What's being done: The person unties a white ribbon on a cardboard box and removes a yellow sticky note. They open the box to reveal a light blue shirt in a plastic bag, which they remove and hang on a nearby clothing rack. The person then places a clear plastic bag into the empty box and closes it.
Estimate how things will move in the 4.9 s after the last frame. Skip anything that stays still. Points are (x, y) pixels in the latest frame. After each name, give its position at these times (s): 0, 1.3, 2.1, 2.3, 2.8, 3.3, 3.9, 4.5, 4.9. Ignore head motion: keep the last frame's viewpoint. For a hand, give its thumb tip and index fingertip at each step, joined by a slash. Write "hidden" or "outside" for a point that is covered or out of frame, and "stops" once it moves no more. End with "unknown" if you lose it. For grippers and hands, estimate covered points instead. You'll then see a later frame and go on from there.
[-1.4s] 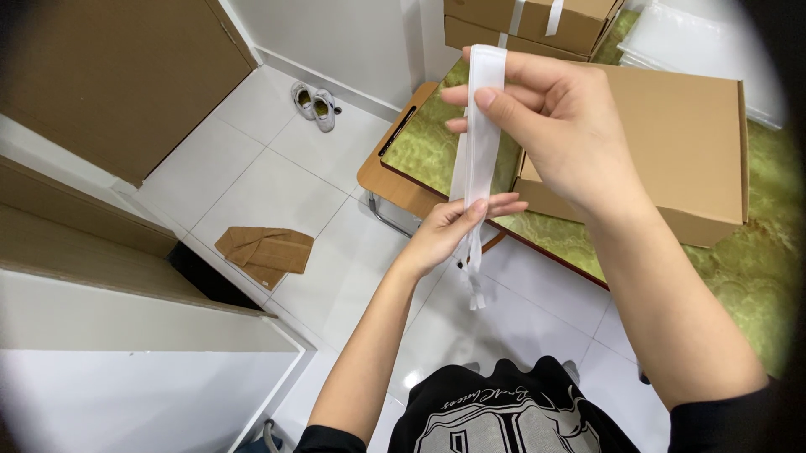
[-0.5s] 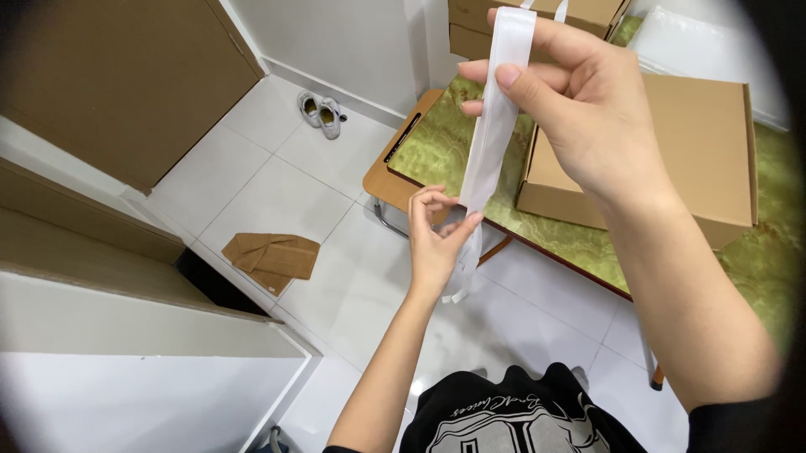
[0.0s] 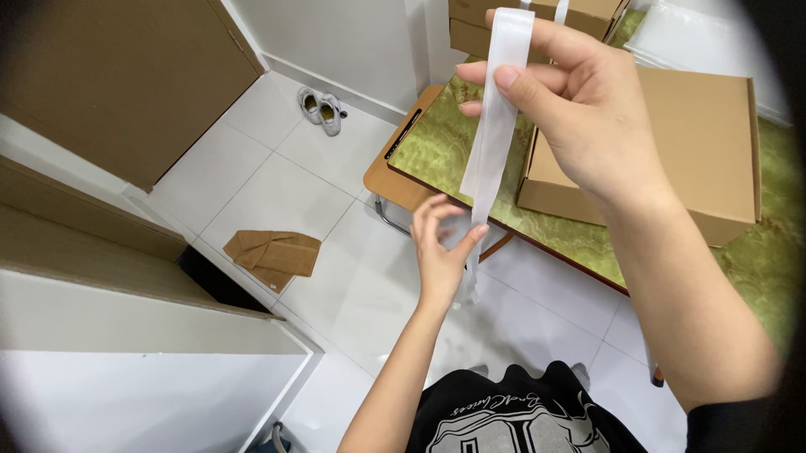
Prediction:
white ribbon: (495, 132) (500, 158) (475, 219) (465, 185) (503, 185) (505, 187) (452, 168) (500, 226) (546, 202)
left hand: (484, 228)/(465, 215) (512, 241)/(552, 234) (514, 190)/(551, 170) (486, 110)/(520, 75) (529, 111)/(580, 90) (533, 121)/(587, 101) (393, 52)/(418, 26) (427, 185)/(449, 179) (478, 213)/(528, 222)
right hand: (496, 71)/(487, 24) (490, 74)/(471, 76) (493, 189)/(463, 211) (490, 215)/(433, 245) (540, 190)/(487, 209) (538, 166)/(503, 155) (479, 254)/(471, 274) (512, 251)/(505, 258) (544, 174)/(532, 164)

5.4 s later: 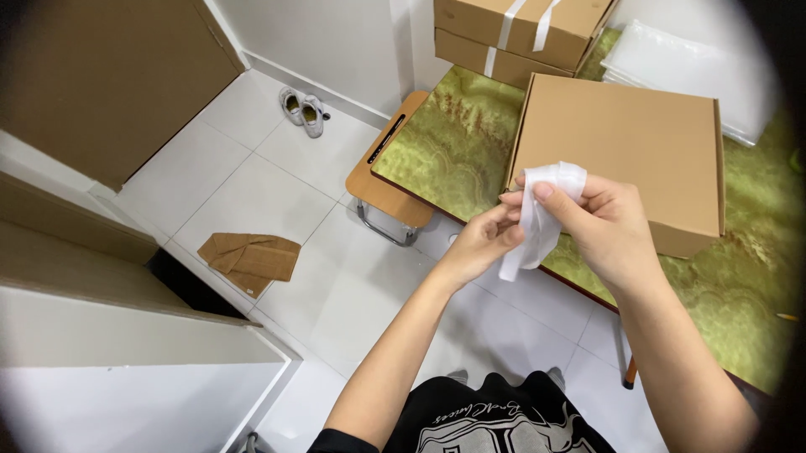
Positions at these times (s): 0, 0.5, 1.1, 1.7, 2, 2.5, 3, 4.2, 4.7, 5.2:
white ribbon: (542, 214) (590, 198) (766, 269) outside outside outside outside hidden hidden hidden
cardboard box with hinged lid: (620, 154) (620, 154) (620, 154) (620, 154) (620, 154) (620, 154) (620, 154) (560, 182) (512, 206) (529, 182)
left hand: (521, 230)/(539, 207) (587, 245)/(603, 244) (672, 324)/(673, 317) outside outside outside outside (535, 262)/(506, 273) (475, 263)/(473, 278) (507, 174)/(514, 176)
right hand: (536, 189)/(516, 193) (603, 155)/(596, 117) outside outside outside outside outside (650, 235)/(652, 221) (604, 240)/(601, 237) (597, 237)/(599, 232)

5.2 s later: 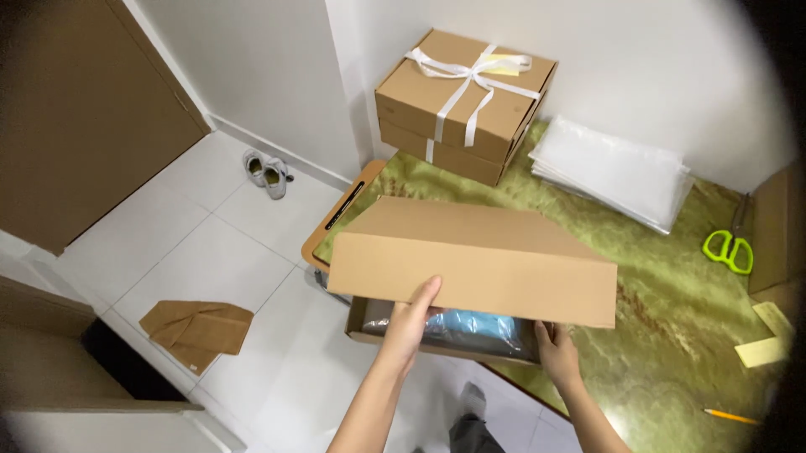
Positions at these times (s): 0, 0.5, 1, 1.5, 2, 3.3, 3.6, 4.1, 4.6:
cardboard box with hinged lid: (469, 274) (467, 215) (459, 209) (459, 205) (453, 207) stops
clear plastic zip bag: (447, 330) (447, 330) (458, 300) (453, 295) (454, 298) (451, 301) (460, 270) (479, 244) (472, 304)
light blue polo shirt: (469, 327) (469, 327) (469, 327) (469, 327) (467, 258) (466, 259) (473, 253) (479, 260) (470, 291)
left hand: (437, 281)/(447, 278) (438, 96)/(438, 104) (420, 254)/(403, 241) (420, 287)/(391, 285) (411, 302)/(406, 312) (372, 224)/(399, 253) (402, 221)/(406, 228) (388, 246)/(381, 239) (376, 295)/(360, 269)
right hand: (540, 324)/(544, 316) (542, 285)/(540, 284) (546, 278)/(554, 249) (528, 274)/(528, 276) (519, 285)/(527, 300) (519, 221)/(515, 244) (538, 213)/(527, 215) (586, 234)/(586, 225) (612, 326)/(606, 303)

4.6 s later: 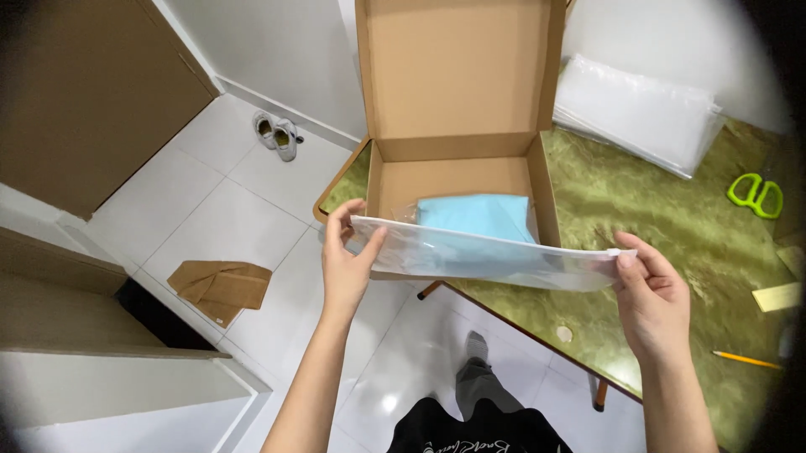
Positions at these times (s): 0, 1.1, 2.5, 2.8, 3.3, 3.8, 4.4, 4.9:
clear plastic zip bag: (481, 249) (505, 263) (501, 261) (513, 261) (519, 280) (500, 301) (511, 281) (538, 251)
light blue polo shirt: (476, 229) (476, 229) (476, 229) (476, 229) (476, 229) (485, 225) (475, 202) (481, 180)
left hand: (381, 230)/(364, 205) (453, 303)/(446, 301) (482, 329)/(493, 324) (462, 284)/(480, 268) (469, 301)/(502, 287) (424, 273)/(437, 271) (400, 224)/(409, 219) (380, 176)/(390, 178)
right hand: (622, 257)/(616, 235) (680, 281)/(675, 279) (533, 324)/(537, 314) (527, 346)/(531, 343) (490, 256)/(472, 245) (484, 221)/(488, 220) (491, 178)/(486, 206) (502, 162)/(498, 176)

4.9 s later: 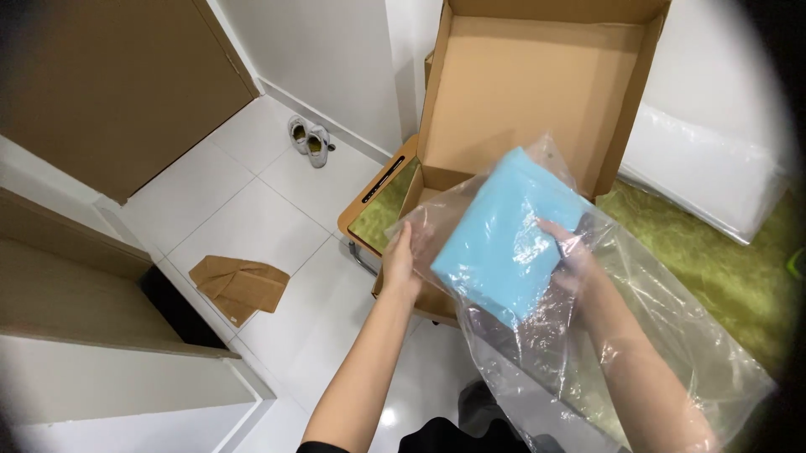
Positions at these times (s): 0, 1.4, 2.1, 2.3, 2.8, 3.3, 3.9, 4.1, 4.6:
clear plastic zip bag: (560, 302) (439, 228) (439, 228) (439, 228) hidden hidden hidden hidden hidden
light blue polo shirt: (510, 234) (580, 350) outside outside outside outside hidden hidden hidden
left hand: (406, 221)/(416, 221) (591, 415)/(539, 321) outside outside outside outside unknown
right hand: (535, 220)/(528, 230) (586, 353)/(575, 325) outside outside outside unknown

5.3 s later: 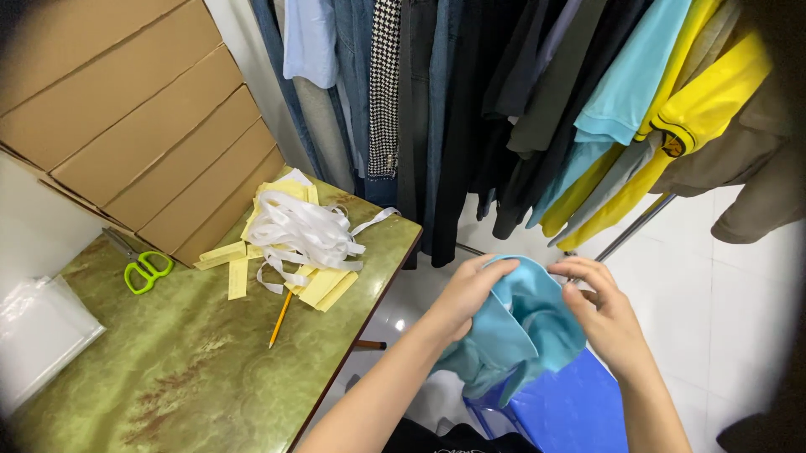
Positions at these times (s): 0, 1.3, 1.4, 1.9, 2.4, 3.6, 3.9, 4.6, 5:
light blue polo shirt: (516, 327) (528, 336) (532, 339) (534, 315) (553, 305) (544, 238) (547, 140) (497, 87) (512, 83)
left hand: (517, 262)/(525, 269) (448, 300)/(465, 316) (440, 284)/(468, 302) (457, 301)/(454, 274) (489, 336)/(485, 311) (491, 170)/(482, 169) (528, 100)/(526, 86) (485, 59)/(479, 57) (509, 33)/(518, 32)
right hand: (565, 284)/(550, 274) (618, 281)/(581, 290) (629, 288)/(611, 306) (650, 288)/(606, 286) (637, 235)/(601, 238) (629, 227)/(613, 252) (654, 58)/(638, 69) outside outside

